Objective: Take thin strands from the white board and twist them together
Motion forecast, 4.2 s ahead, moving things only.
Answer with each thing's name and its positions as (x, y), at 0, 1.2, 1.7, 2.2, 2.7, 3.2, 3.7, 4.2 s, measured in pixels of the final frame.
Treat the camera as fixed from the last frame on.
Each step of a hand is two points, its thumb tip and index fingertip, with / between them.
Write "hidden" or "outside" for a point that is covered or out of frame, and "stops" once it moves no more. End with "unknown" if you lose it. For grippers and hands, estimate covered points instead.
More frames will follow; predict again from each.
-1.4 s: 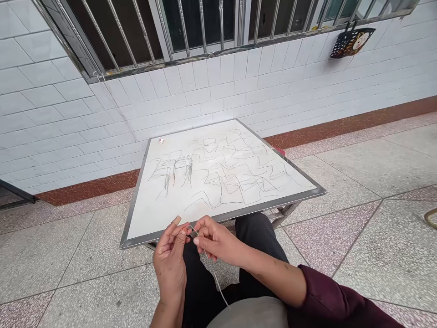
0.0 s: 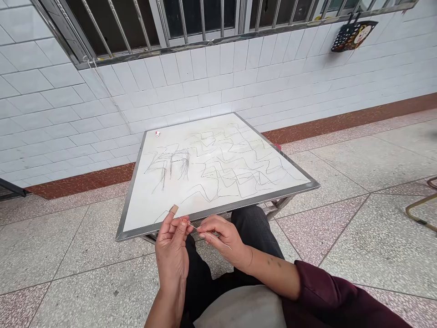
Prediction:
thin bent wire strand: (195, 229) (201, 224) (197, 229) (199, 231) (201, 232) (202, 230) (205, 231) (206, 230)
left hand: (185, 219)/(175, 207) (194, 221)/(181, 204) (192, 223)/(180, 207) (199, 227)/(191, 212) (197, 224)/(190, 210) (202, 227)/(194, 210) (203, 230)/(195, 212) (206, 230)/(199, 213)
right hand: (201, 235)/(197, 234) (203, 227)/(205, 228) (200, 234)/(200, 233) (198, 235)/(202, 237) (201, 230)/(204, 231) (202, 227)/(207, 231) (208, 222)/(205, 219) (209, 222)/(209, 222)

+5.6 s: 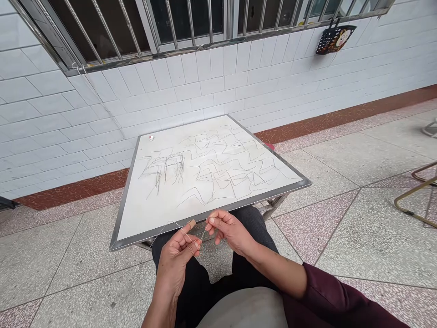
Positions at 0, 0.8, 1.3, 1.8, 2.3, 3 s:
thin bent wire strand: (202, 238) (207, 246) (204, 243) (204, 246) (200, 238) (208, 198)
left hand: (201, 238)/(195, 221) (207, 246)/(203, 227) (203, 243)/(197, 225) (201, 247)/(197, 227) (195, 236)/(192, 222) (186, 241)/(187, 233)
right hand: (210, 220)/(209, 224) (219, 228)/(223, 230) (215, 232)/(211, 230) (213, 240)/(209, 242) (208, 236)/(200, 240) (212, 194)/(209, 196)

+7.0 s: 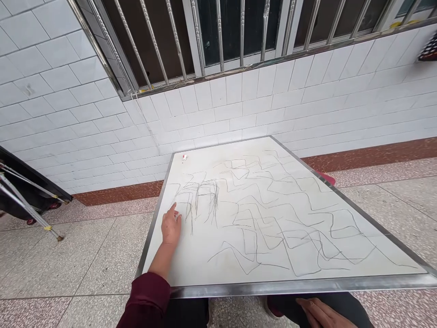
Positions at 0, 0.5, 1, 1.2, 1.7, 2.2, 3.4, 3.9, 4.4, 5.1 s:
thin bent wire strand: hidden hidden hidden hidden hidden hidden (209, 190) (218, 265) (225, 309) outside
left hand: (178, 215)/(175, 204) (188, 227)/(183, 211) (188, 243)/(176, 224) (189, 255)/(179, 233) (183, 253)/(181, 233) (182, 248)/(177, 230) (181, 238)/(179, 225) (210, 266)/(207, 246) (213, 311)/(215, 286) outside/(210, 306)

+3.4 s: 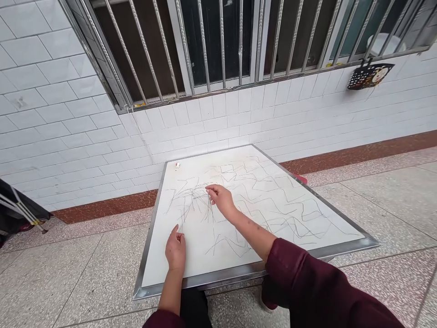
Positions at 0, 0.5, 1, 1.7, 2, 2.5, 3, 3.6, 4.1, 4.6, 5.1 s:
thin bent wire strand: (205, 189) (217, 244) (225, 269) (226, 284) (225, 289) (226, 288) (237, 266) (227, 297) (224, 305) (226, 299) (229, 307)
left hand: (181, 236)/(178, 225) (211, 243)/(207, 231) (217, 267)/(217, 254) (214, 283)/(214, 266) (216, 284)/(217, 269) (206, 286)/(213, 270) (233, 292)/(225, 269) (222, 286)/(203, 259) (222, 289)/(211, 266) (218, 289)/(213, 276) (219, 291)/(215, 274)
right hand: (209, 190)/(205, 190) (213, 242)/(205, 230) (224, 272)/(219, 252) (230, 286)/(223, 281) (231, 286)/(223, 292) (232, 283)/(227, 289) (238, 268)/(237, 265) (231, 310)/(233, 303) (232, 317)/(228, 323) (232, 317)/(226, 310) (237, 316)/(229, 314)

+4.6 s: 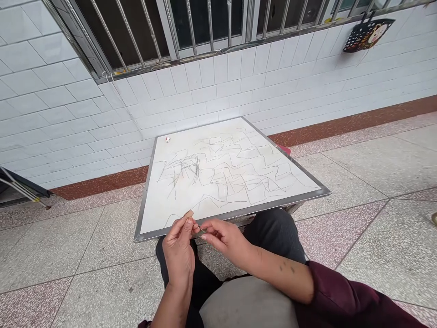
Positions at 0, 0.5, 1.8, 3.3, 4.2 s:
left hand: (192, 220)/(190, 214) (192, 221)/(192, 213) (195, 222)/(194, 216) stops
right hand: (202, 237)/(199, 234) (205, 235)/(200, 235) (207, 233)/(205, 236) stops

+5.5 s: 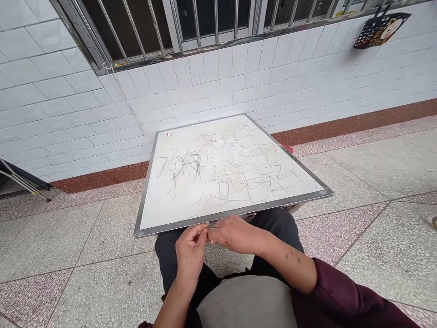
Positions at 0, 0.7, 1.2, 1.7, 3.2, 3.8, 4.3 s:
thin bent wire strand: (208, 235) (211, 234) (211, 231) (212, 232) (218, 235) stops
left hand: (207, 229)/(208, 225) (207, 229)/(206, 220) (207, 229)/(204, 219) (213, 232)/(208, 220) (219, 236)/(215, 221) (217, 236)/(212, 219) (216, 235)/(211, 220)
right hand: (210, 238)/(218, 245) (212, 231)/(213, 233) (212, 230)/(212, 211) (214, 227)/(213, 220) (222, 214)/(215, 219) (225, 214)/(216, 215) (223, 218)/(218, 217)

